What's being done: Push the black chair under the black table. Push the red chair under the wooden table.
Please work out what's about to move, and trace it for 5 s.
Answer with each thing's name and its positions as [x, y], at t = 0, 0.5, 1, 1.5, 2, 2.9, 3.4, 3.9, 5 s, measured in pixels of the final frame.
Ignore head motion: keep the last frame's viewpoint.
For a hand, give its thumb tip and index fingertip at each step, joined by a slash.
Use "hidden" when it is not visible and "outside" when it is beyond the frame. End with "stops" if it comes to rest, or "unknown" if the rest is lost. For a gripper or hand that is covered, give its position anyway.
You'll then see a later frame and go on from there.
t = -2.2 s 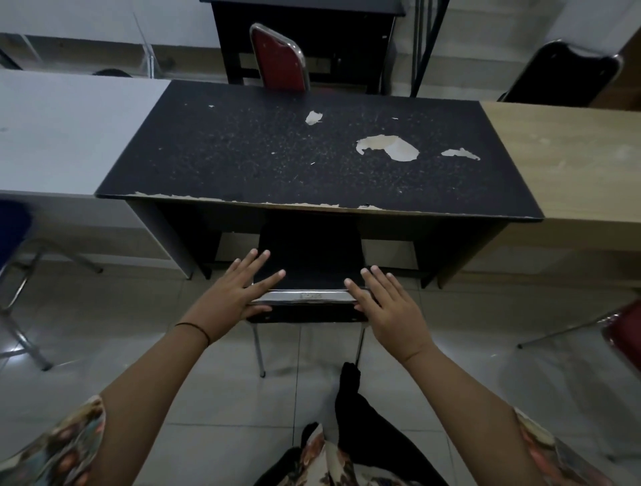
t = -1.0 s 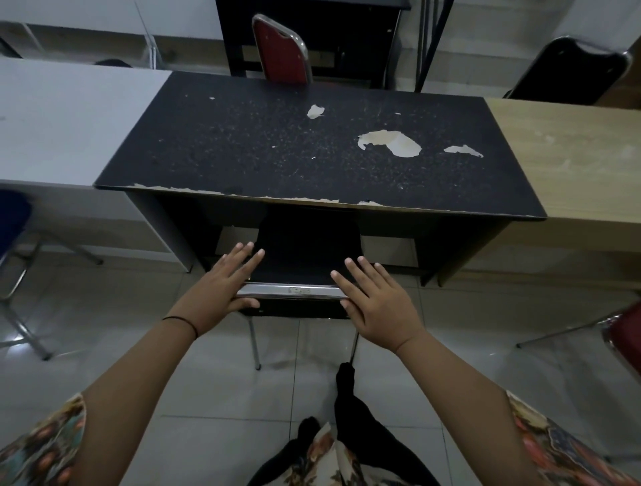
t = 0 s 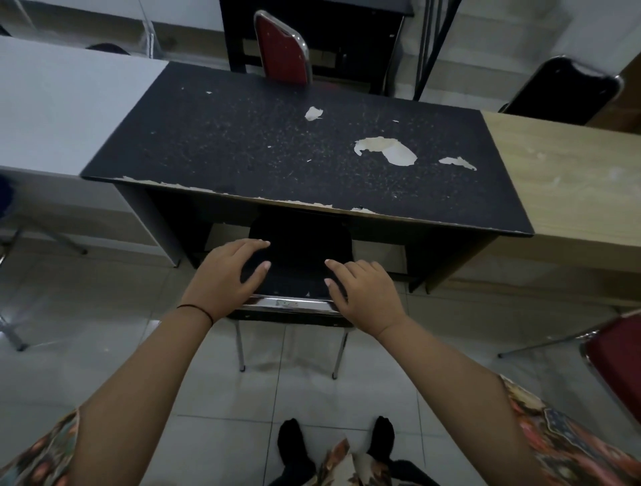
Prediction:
red chair with chrome frame: [616, 361] [616, 361] [616, 361] [616, 361] [616, 361] [616, 361] outside outside outside
left hand: [268, 263]/[268, 243] [368, 249]/[365, 234] [596, 256]/[588, 244] outside outside outside outside outside outside
right hand: [329, 277]/[330, 260] [409, 257]/[404, 246] [622, 281]/[616, 272] outside outside outside outside outside outside

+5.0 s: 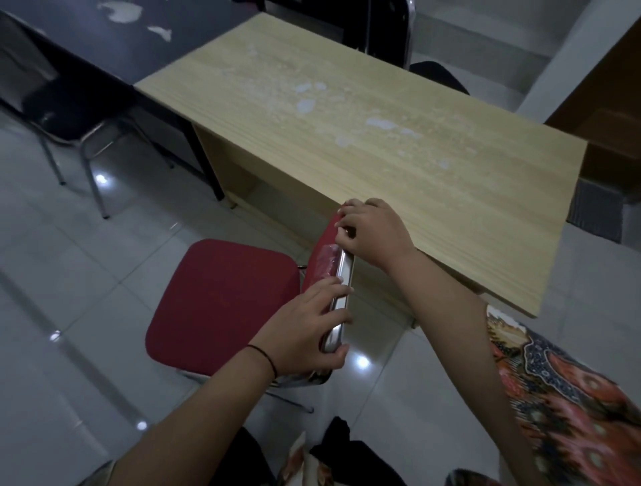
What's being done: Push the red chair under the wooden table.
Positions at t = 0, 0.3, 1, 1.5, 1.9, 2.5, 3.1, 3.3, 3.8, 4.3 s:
red chair with chrome frame: [265, 301] [260, 297] [240, 284] [246, 270] [242, 266] [230, 263] [218, 255] [207, 251] [186, 237] [164, 217]
left hand: [345, 341]/[347, 319] [324, 348]/[329, 331] [232, 363]/[250, 329] [165, 352]/[199, 311] [146, 345]/[178, 304] [158, 306]/[158, 278] [122, 291]/[128, 263] [97, 282]/[106, 253] [59, 248]/[78, 222] [38, 214]/[66, 194]
right hand: [343, 229]/[343, 234] [339, 234]/[344, 244] [302, 266]/[326, 268] [288, 284]/[297, 268] [271, 289]/[282, 268] [236, 292]/[254, 258] [199, 291]/[228, 260] [168, 292]/[207, 256] [118, 271]/[168, 241] [84, 239]/[140, 222]

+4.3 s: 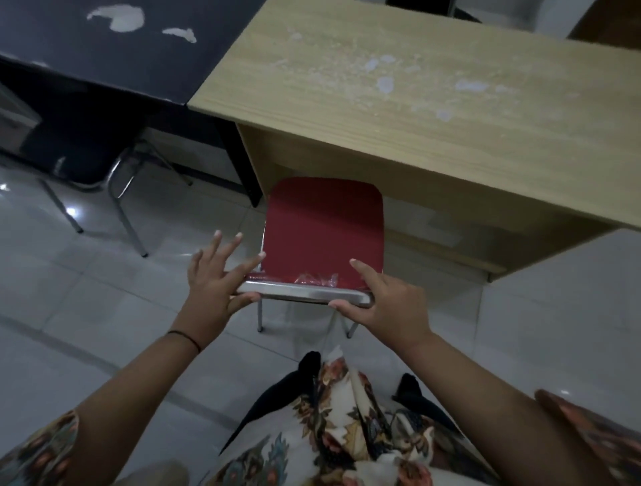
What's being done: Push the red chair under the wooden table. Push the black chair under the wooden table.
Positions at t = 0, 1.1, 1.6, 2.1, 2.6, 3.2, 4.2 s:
red chair with chrome frame: [320, 246] [350, 227] [368, 221] [365, 225] [375, 218] [483, 251] [483, 251]
left hand: [260, 283]/[259, 251] [289, 249]/[298, 214] [314, 244]/[320, 203] [312, 249]/[317, 218] [328, 230]/[332, 208] [565, 190]/[563, 167] outside
right hand: [331, 297]/[352, 261] [348, 283]/[379, 250] [376, 272]/[409, 236] [373, 276]/[402, 245] [388, 255]/[400, 240] [618, 218]/[605, 205] outside

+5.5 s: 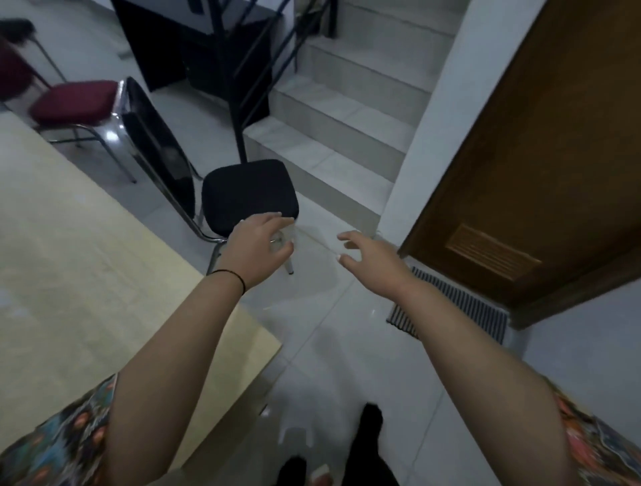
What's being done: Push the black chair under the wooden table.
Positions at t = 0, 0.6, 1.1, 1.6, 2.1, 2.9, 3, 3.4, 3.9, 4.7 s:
black chair with chrome frame: [215, 190] [215, 190] [215, 190] [215, 190] [215, 190] [208, 181] [207, 182] [204, 178] [201, 180] [222, 182]
left hand: [290, 241]/[290, 220] [284, 159]/[273, 146] [241, 110]/[229, 101] [211, 90]/[193, 84] [184, 86]/[160, 81] [146, 101]/[121, 103] [144, 97]/[123, 105] [131, 88]/[120, 98] [124, 89]/[121, 105] [114, 74]/[126, 88]
right hand: [338, 253]/[338, 234] [320, 158]/[311, 148] [270, 106]/[261, 97] [236, 76]/[221, 70] [197, 66]/[180, 62] [134, 83]/[111, 79] [134, 84]/[112, 83] [130, 80]/[120, 85] [131, 78]/[121, 80] [105, 105]/[112, 105]

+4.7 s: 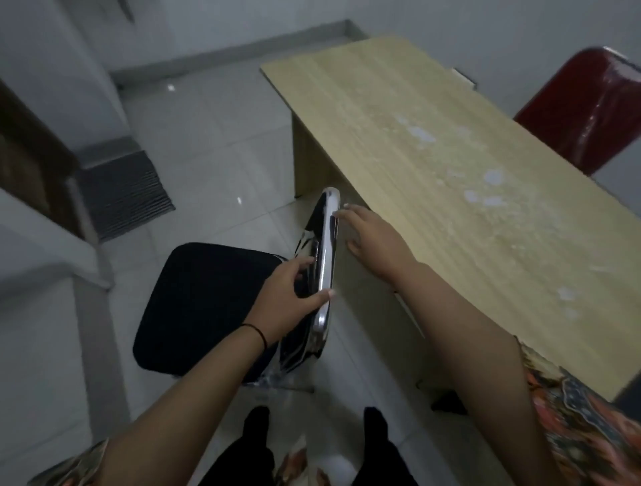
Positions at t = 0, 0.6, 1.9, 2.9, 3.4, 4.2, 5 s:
black chair with chrome frame: [245, 301] [253, 301] [266, 246] [283, 222] [275, 218] [276, 200] [269, 176]
left hand: [334, 290]/[317, 258] [334, 315]/[298, 287] [230, 294]/[249, 240] [214, 230]/[236, 205] [190, 214]/[219, 194] [197, 153]/[222, 146] [207, 135]/[232, 130]
right hand: [352, 242]/[337, 211] [333, 237]/[321, 219] [325, 239]/[332, 223] [295, 234]/[318, 217] [258, 233]/[287, 219] [217, 193]/[251, 197] [220, 166]/[253, 177]

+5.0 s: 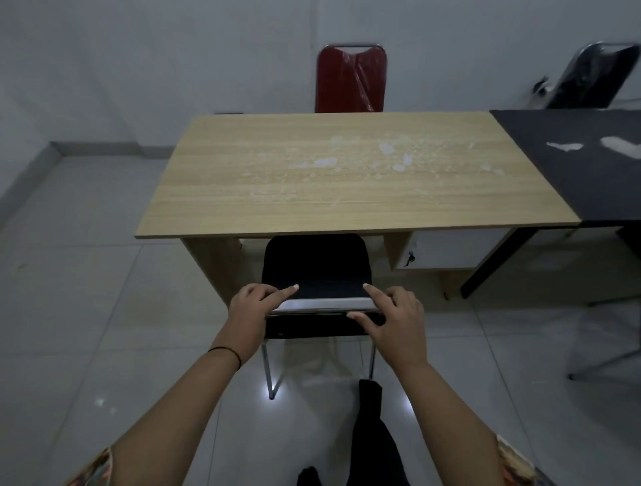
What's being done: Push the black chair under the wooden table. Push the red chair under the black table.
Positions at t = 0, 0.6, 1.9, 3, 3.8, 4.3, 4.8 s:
black chair with chrome frame: [317, 288] [316, 273] [319, 258] [323, 260] stops
left hand: [251, 320]/[291, 283] [255, 269]/[286, 237] [257, 243]/[290, 216] [297, 242]/[297, 217] [394, 231]/[389, 211] [588, 221]/[578, 200] outside
right hand: [352, 310]/[368, 288] [343, 261]/[356, 245] [344, 234]/[356, 209] [356, 233]/[362, 215] [427, 222]/[425, 206] [614, 215]/[607, 196] outside

